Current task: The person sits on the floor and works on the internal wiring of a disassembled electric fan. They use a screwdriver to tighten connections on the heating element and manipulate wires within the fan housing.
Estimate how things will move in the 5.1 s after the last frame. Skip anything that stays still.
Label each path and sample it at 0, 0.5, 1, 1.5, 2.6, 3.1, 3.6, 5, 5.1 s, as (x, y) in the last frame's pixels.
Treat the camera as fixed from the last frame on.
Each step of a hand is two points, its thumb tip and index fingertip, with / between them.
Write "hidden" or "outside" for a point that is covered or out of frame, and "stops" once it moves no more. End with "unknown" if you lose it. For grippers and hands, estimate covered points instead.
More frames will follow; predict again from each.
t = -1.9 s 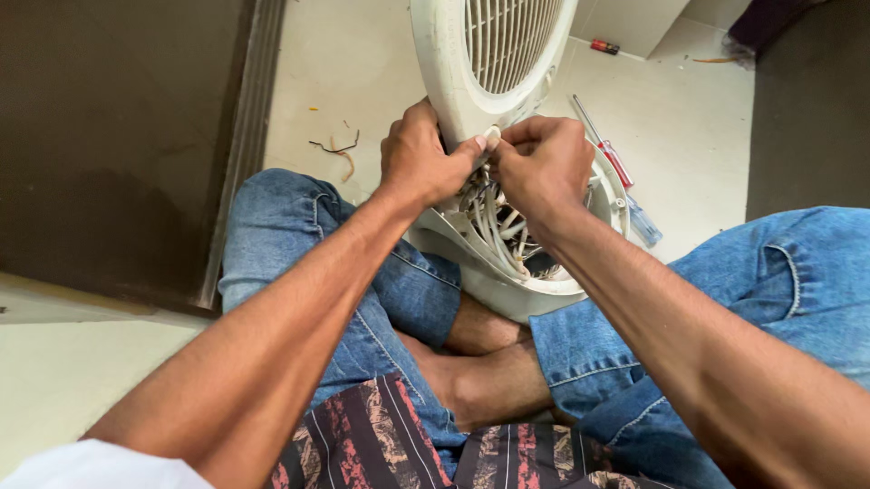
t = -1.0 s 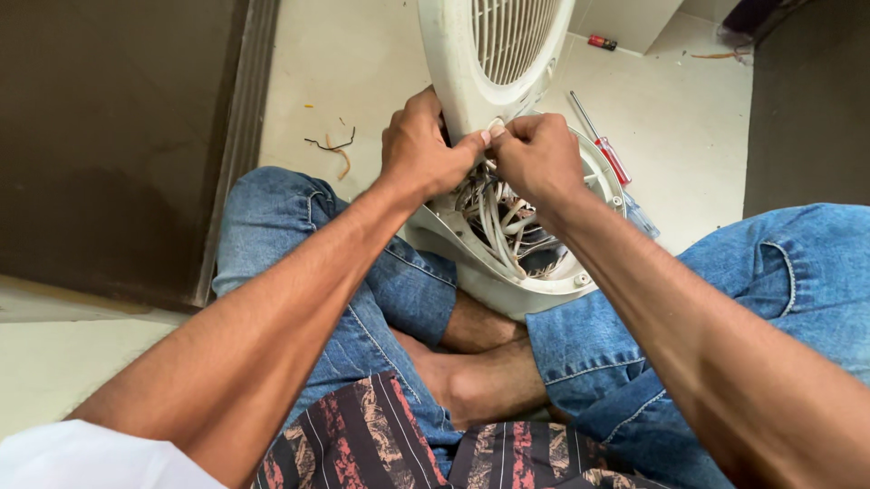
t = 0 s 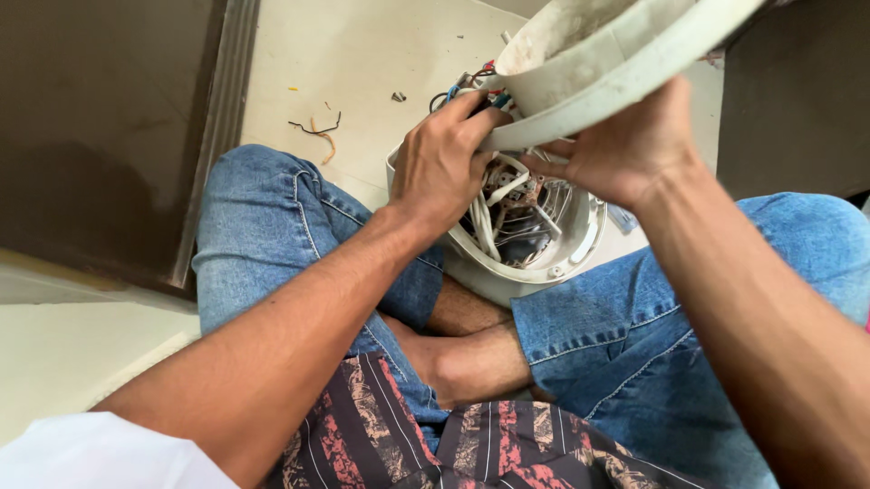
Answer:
white fan cover with grille and switches: (612, 57) (598, 42) (526, 29) (507, 41) (455, 50) (463, 47) (513, 48) (526, 24) (498, 17)
left hand: (484, 153)/(496, 125) (511, 136)/(511, 102) (525, 113)/(537, 86) (389, 37)/(408, 61) (372, 79)/(389, 84) (374, 75)/(391, 80) (398, 45)/(404, 50) (532, 55)/(514, 30) (527, 32)/(502, 23)
right hand: (651, 27)/(539, 56) (713, 3)/outside (543, 47)/(520, 60) (564, 71)/(507, 64) (522, 135)/(507, 102) (525, 143)/(518, 100) (514, 149)/(506, 98) (481, 99)/(531, 40) (479, 112)/(516, 38)

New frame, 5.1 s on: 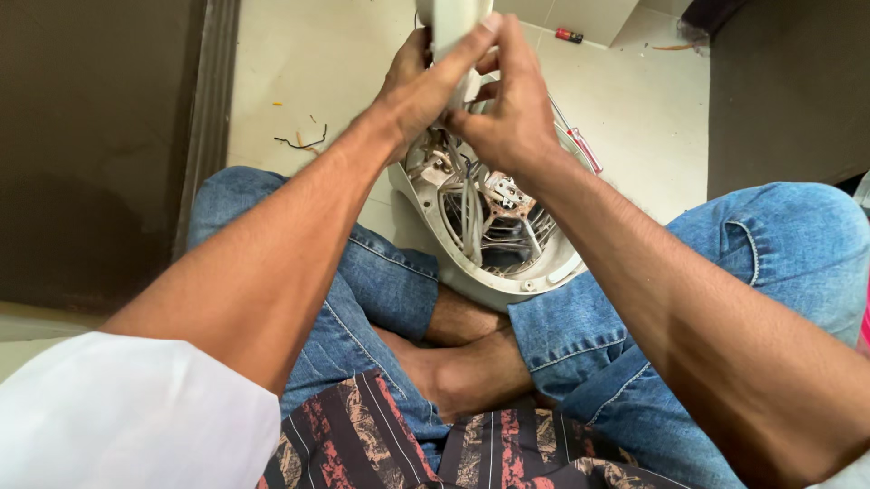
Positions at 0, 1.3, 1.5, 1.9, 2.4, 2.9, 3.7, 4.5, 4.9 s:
white fan cover with grille and switches: (458, 27) (422, 25) (443, 31) (398, 34) (354, 42) (354, 42) (405, 92) stops
white fan rear housing: (492, 201) (492, 201) (492, 201) (492, 201) (492, 201) (492, 201) (512, 237) (532, 217) (529, 211)
star-shaped heating element: (506, 194) (506, 194) (506, 194) (506, 194) (506, 194) (506, 194) (506, 194) (528, 207) (542, 207)
left hand: (485, 40)/(465, 32) (450, 3)/(442, 21) (419, 3)/(430, 22) (325, 6)/(326, 47) (314, 64)/(326, 51) (319, 54)/(334, 49) (413, 123)/(398, 120) (445, 173)/(408, 122) (439, 172)/(405, 123)
right hand: (451, 120)/(478, 45) (433, 59)/(451, 15) (463, 26)/(462, 4) (492, 9)/(475, 12) outside/(437, 26) (497, 15)/(498, 25) (571, 114)/(545, 137) (530, 220)/(523, 171) (552, 221)/(537, 164)

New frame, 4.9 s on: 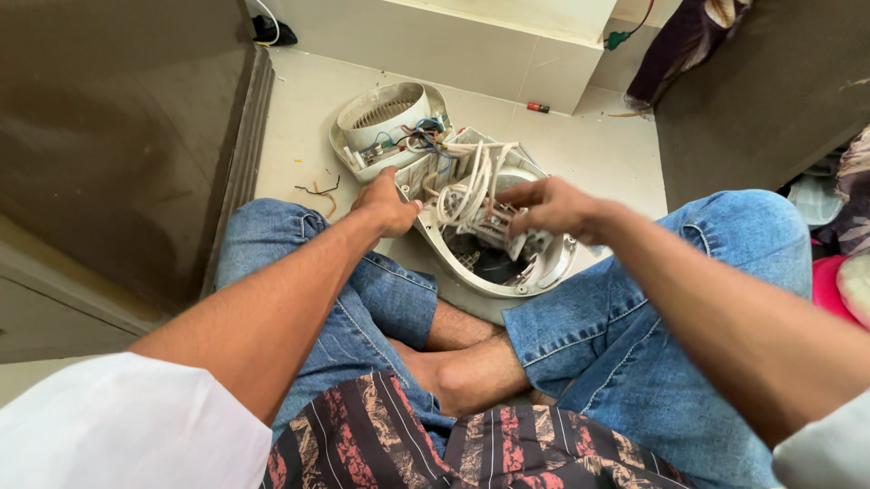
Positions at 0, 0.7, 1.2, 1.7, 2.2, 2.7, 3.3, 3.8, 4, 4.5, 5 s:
white fan rear housing: (489, 221) (487, 229) (484, 232) (464, 229) stops
star-shaped heating element: (503, 224) (516, 179) (478, 212) (486, 231) (475, 225) (474, 214) (480, 222) (476, 222) stops
left hand: (418, 206)/(388, 169) (409, 202)/(391, 163) (415, 191)/(410, 158) (474, 197)/(461, 208) (472, 234)/(441, 234) (448, 217)/(456, 223) (456, 211)/(439, 200) (447, 207)/(425, 163) (442, 205)/(427, 160) (446, 201)/(426, 163) (471, 231)/(455, 211)
right hand: (514, 238)/(499, 195) (548, 165)/(525, 159) (487, 222)/(499, 201) (499, 203)/(495, 199) (496, 219)/(486, 197) (491, 214)/(495, 185) (502, 219)/(508, 215) (495, 223)/(503, 209) (494, 223)/(500, 217) (488, 217)/(501, 225) (487, 217)/(503, 223)

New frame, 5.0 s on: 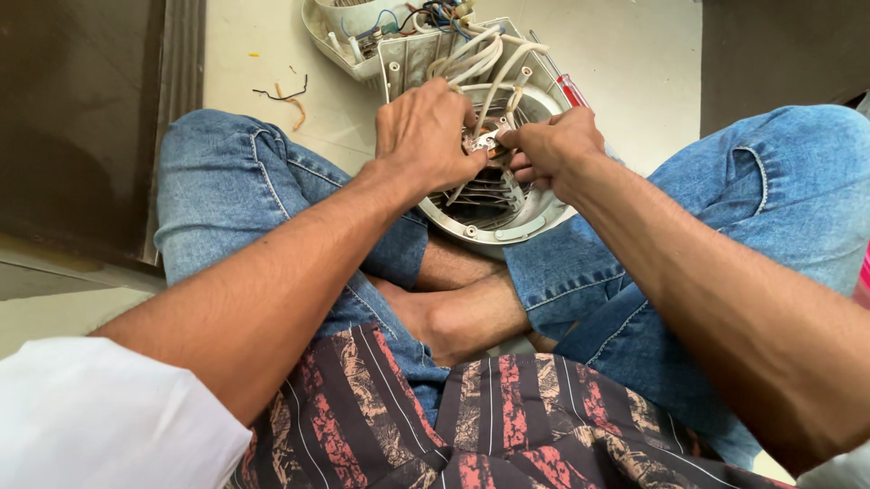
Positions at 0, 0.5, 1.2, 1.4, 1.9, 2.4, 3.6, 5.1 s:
star-shaped heating element: (487, 144) (499, 143) (507, 138) (506, 141) (486, 149) (474, 157) (467, 149) (468, 151)
left hand: (482, 154)/(465, 128) (480, 153)/(487, 112) (494, 154)/(476, 129) (487, 152)/(478, 120) (476, 155)/(481, 116) (464, 158)/(476, 116) (460, 151)/(461, 123) (455, 155)/(463, 123)
right hand: (503, 137)/(521, 147) (504, 137)/(527, 144) (514, 124)/(529, 123) (508, 123)/(523, 119) (505, 132)/(520, 134) (503, 133)/(516, 139) (509, 123)/(514, 124) (501, 145)/(509, 143)

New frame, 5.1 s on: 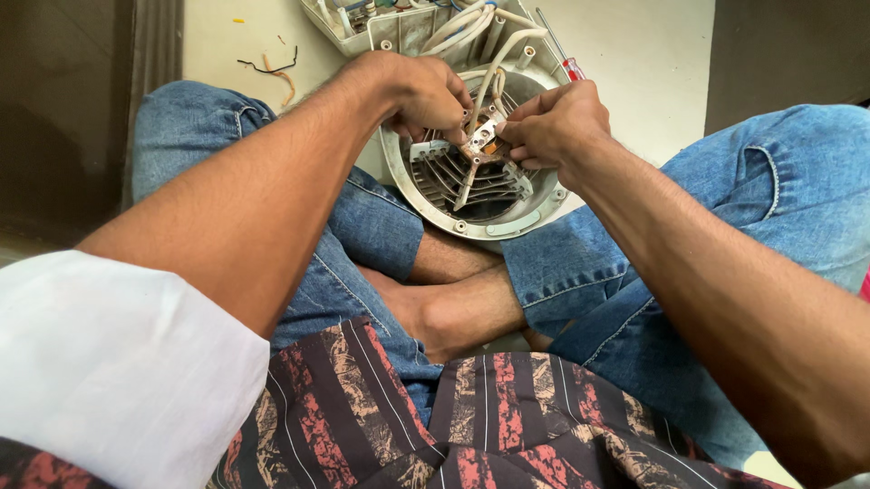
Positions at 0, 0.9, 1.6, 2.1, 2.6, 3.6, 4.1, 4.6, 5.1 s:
white fan rear housing: (473, 132) (473, 132) (484, 134) (452, 103) (426, 76) (428, 66) stops
star-shaped heating element: (483, 136) (489, 138) (427, 74) stops
left hand: (456, 144)/(464, 111) (468, 147)/(465, 95) (408, 100)/(373, 67) (372, 65)/(351, 33) outside (574, 137)/(530, 86) (570, 135)/(523, 86) (551, 148)/(528, 87) (551, 152)/(526, 88)
right hand: (503, 134)/(510, 132) (505, 135)/(513, 136) (563, 126)/(581, 107) (550, 115)/(557, 90) (541, 84)/(554, 74) (567, 116)/(600, 106) (568, 112)/(571, 94) (571, 106)/(566, 93) (560, 114)/(563, 102)

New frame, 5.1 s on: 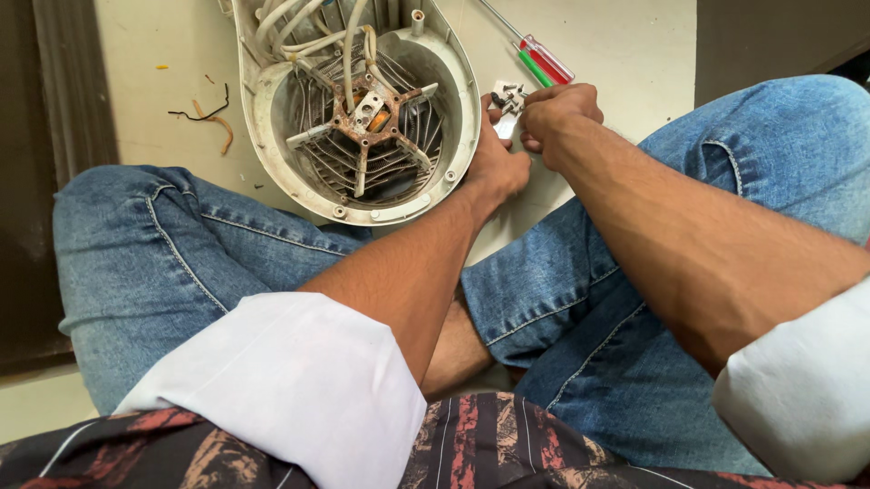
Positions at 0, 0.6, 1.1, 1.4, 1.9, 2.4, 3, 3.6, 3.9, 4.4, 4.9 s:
star-shaped heating element: (368, 109) (368, 109) (368, 109) (368, 109) (368, 109) (384, 122) (383, 120) (381, 120) (379, 117) stops
small dark screw: hidden hidden hidden hidden (489, 81) (405, 106) (399, 112) (398, 113) (398, 108) (386, 96) (385, 102)
left hand: (524, 158)/(486, 95) (521, 157)/(488, 99) (518, 172)/(490, 116) (525, 159)/(496, 108) (493, 117)/(481, 95) (386, 149)/(313, 77) (379, 153)/(347, 105) (380, 159)/(346, 108) (378, 158)/(349, 97) (373, 157)/(356, 106) (371, 156)/(349, 102)
right hand: (523, 122)/(523, 108) (511, 123)/(523, 122) (510, 121)/(523, 130) (499, 104)/(503, 106) (495, 74)/(493, 78) (408, 102)/(408, 103) (405, 113)/(406, 112) (400, 112)/(402, 114) (403, 108)/(403, 108) (393, 93)/(397, 93) (391, 101)/(395, 100)

